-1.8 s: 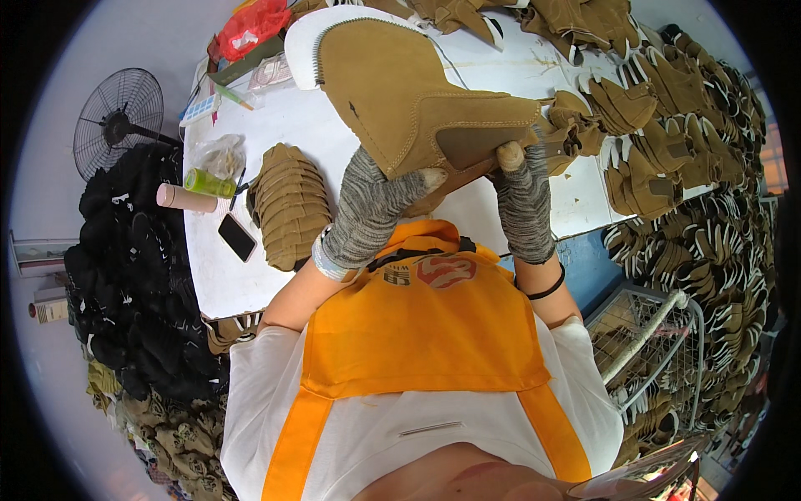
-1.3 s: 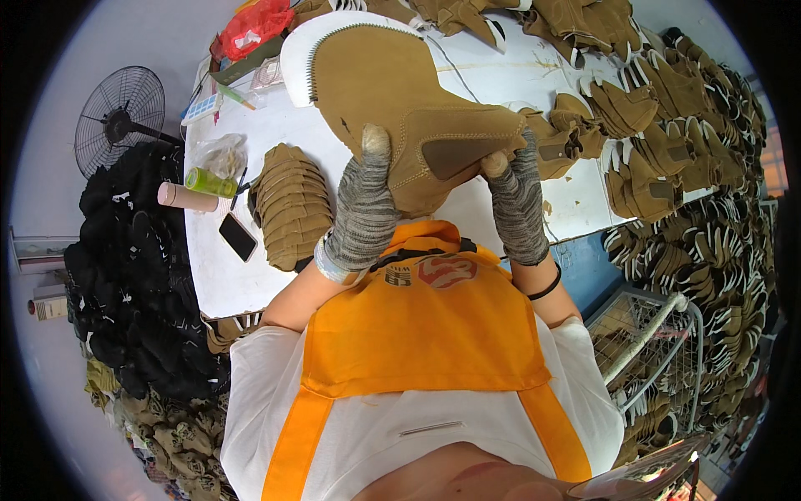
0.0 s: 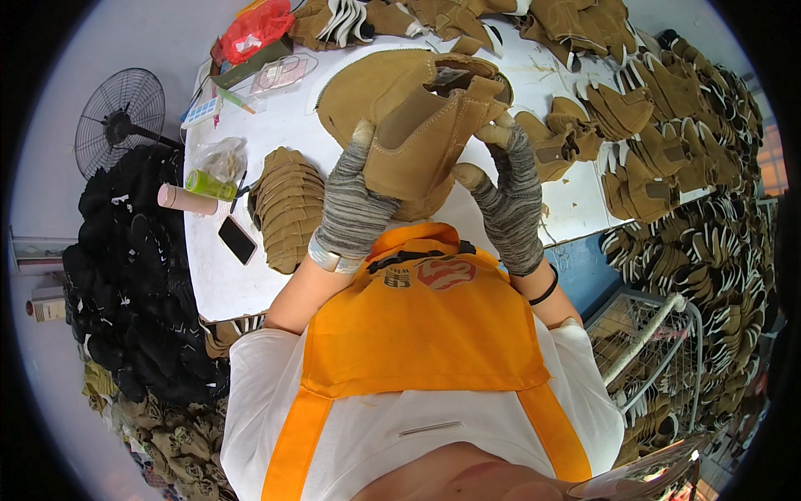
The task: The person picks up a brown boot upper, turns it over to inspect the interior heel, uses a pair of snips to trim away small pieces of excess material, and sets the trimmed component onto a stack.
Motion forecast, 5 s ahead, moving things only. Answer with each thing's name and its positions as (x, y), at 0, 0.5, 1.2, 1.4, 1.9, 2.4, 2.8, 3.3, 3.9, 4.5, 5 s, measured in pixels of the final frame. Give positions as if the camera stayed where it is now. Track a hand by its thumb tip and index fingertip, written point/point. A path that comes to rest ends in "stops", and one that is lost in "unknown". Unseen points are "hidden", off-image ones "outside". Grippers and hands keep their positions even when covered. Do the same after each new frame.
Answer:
brown boot upper: (413, 123) (407, 119) (405, 116) (404, 115) (405, 122) (405, 120) (408, 123) (399, 113) (407, 118) (414, 132) (406, 124)
left hand: (355, 129)/(404, 119) (373, 132)/(415, 124) (383, 136)/(420, 130) (392, 138)/(426, 133) (383, 141)/(422, 132) (411, 155)/(427, 143) (380, 134)/(424, 130) (380, 135)/(425, 131) (387, 147)/(421, 132) (364, 138)/(414, 128) (349, 128)/(408, 120)
right hand: (454, 173)/(482, 129) (456, 159)/(472, 140) (466, 157)/(472, 141) (470, 155)/(474, 143) (473, 155)/(475, 145) (467, 156)/(475, 141) (477, 154)/(478, 143) (531, 136)/(485, 127) (532, 128)/(472, 128) (482, 151)/(483, 135) (449, 177)/(458, 161)

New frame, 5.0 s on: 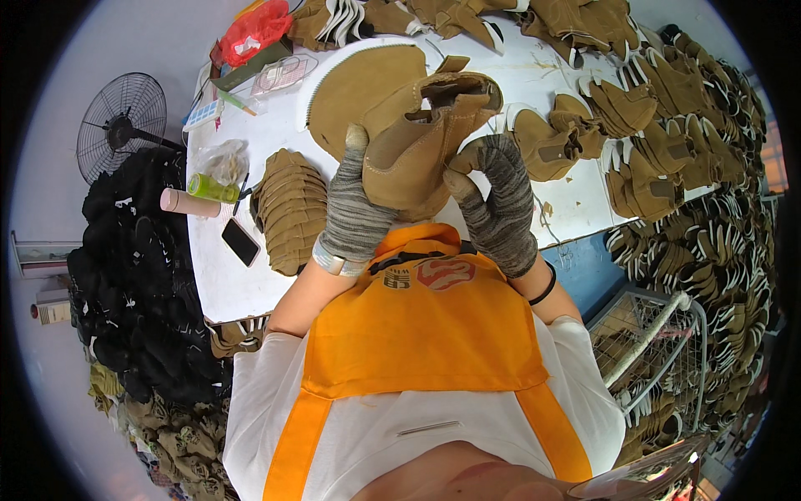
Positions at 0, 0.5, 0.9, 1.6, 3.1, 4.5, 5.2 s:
brown boot upper: (403, 128) (362, 105) (362, 112) (303, 111) (395, 123) (402, 122) (402, 117)
pink thread snips: hidden (520, 195) (518, 196) (504, 174) (451, 149) (457, 128) (442, 146)
left hand: (346, 133)/(406, 123) (330, 130)/(354, 108) (289, 141)/(333, 110) (317, 175)/(310, 135) (382, 191)/(395, 134) (406, 197)/(401, 141) (392, 188)/(400, 132)
right hand: (448, 180)/(456, 164) (534, 143)/(530, 144) (519, 210)/(527, 203) (497, 190)/(490, 172) (443, 168)/(455, 154) (447, 148)/(458, 136) (438, 165)/(450, 149)

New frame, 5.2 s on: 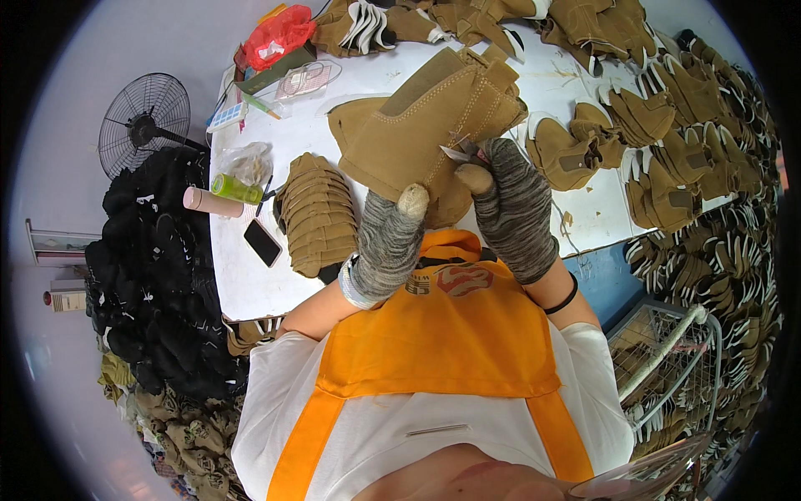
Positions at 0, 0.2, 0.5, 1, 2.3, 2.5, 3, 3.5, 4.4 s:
brown boot upper: (425, 125) (423, 129) (421, 123) (391, 108) (432, 118) (424, 120) (404, 130) (408, 123) (394, 121)
pink thread snips: (464, 154) (462, 149) (463, 151) (536, 182) hidden hidden hidden hidden hidden
left hand: (415, 194)/(423, 140) (415, 194)/(424, 142) (414, 186)/(425, 137) (395, 178)/(372, 126) (437, 205)/(438, 161) (412, 195)/(421, 147) (339, 146)/(385, 140) (359, 158)/(401, 131) (360, 163)/(382, 128)
right hand: (460, 172)/(472, 156) (453, 171)/(468, 156) (456, 168)/(469, 157) (530, 189)/(538, 186) (510, 172)/(520, 144) (501, 171)/(512, 139) (505, 196)/(473, 131) (493, 162)/(493, 137) (492, 162)/(494, 159)

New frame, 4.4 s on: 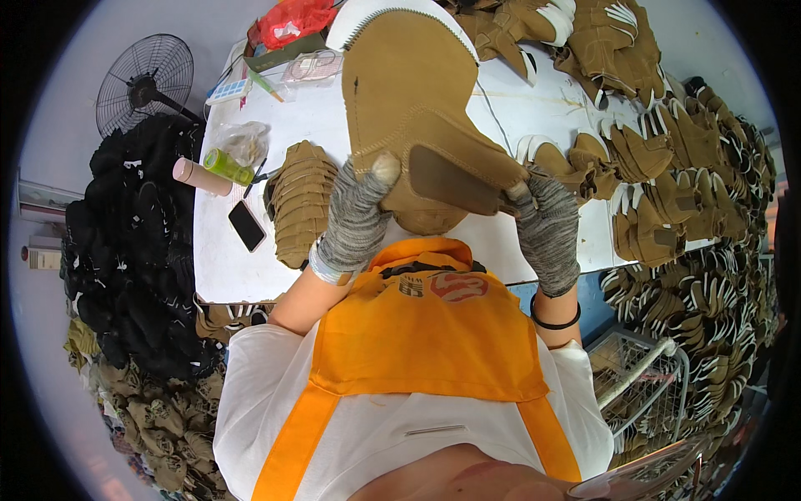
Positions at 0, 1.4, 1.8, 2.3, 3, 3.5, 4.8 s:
brown boot upper: (419, 125) (446, 128) (447, 98) (446, 136) (441, 150) (452, 145) (444, 132)
stack of brown boot uppers: (429, 218) (429, 218) (429, 218) (429, 218) (445, 180) (493, 175) (460, 152)
left hand: (386, 162)/(405, 129) (373, 133)/(424, 121) (380, 89)/(416, 87) (394, 137)/(410, 140) (394, 164)/(402, 168) (446, 120)/(442, 101) (453, 128)/(430, 101)
right hand: (506, 182)/(506, 178) (488, 147)/(479, 129) (507, 102)/(489, 101) (485, 142)/(481, 158) (481, 183)/(479, 160) (478, 113)/(476, 103) (480, 156)/(476, 154)

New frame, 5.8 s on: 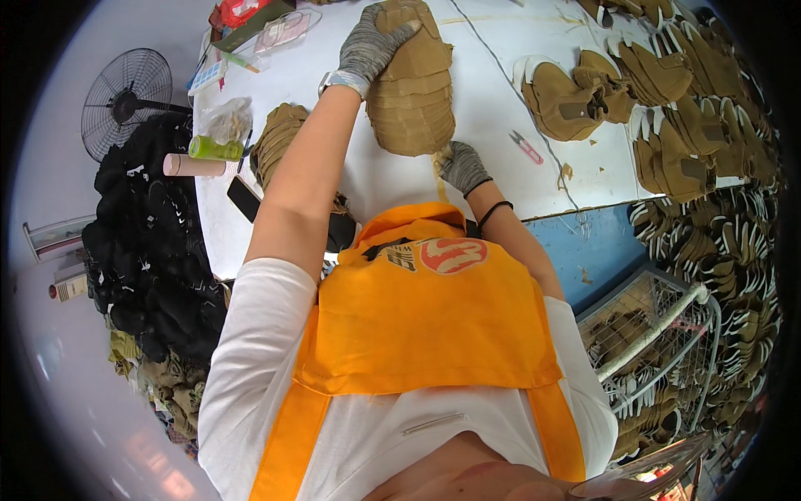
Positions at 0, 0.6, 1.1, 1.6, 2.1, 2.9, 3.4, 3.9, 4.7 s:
brown boot upper: (413, 44) (398, 63) (393, 82) (396, 82) (395, 80) (393, 81) (395, 77) stops
stack of brown boot uppers: (412, 88) (430, 120) (414, 135) (419, 128) (417, 126) (412, 122) (412, 121) (413, 127) (418, 130)
left hand: (420, 26)/(397, 6) (368, 51)/(382, 58) (406, 148)/(400, 119) (427, 185)/(393, 146) (426, 189)/(406, 140) (401, 152)/(399, 129) (401, 134)/(395, 114) (409, 110)/(401, 91) (292, 123)/(282, 114)
right hand: (446, 148)/(443, 146) (446, 178)/(446, 154) (428, 210)/(433, 190) (448, 195)/(446, 163) (438, 185)/(446, 157) (428, 185)/(439, 155) (431, 177)/(443, 157) (438, 158)/(442, 140) (430, 104)/(459, 87)

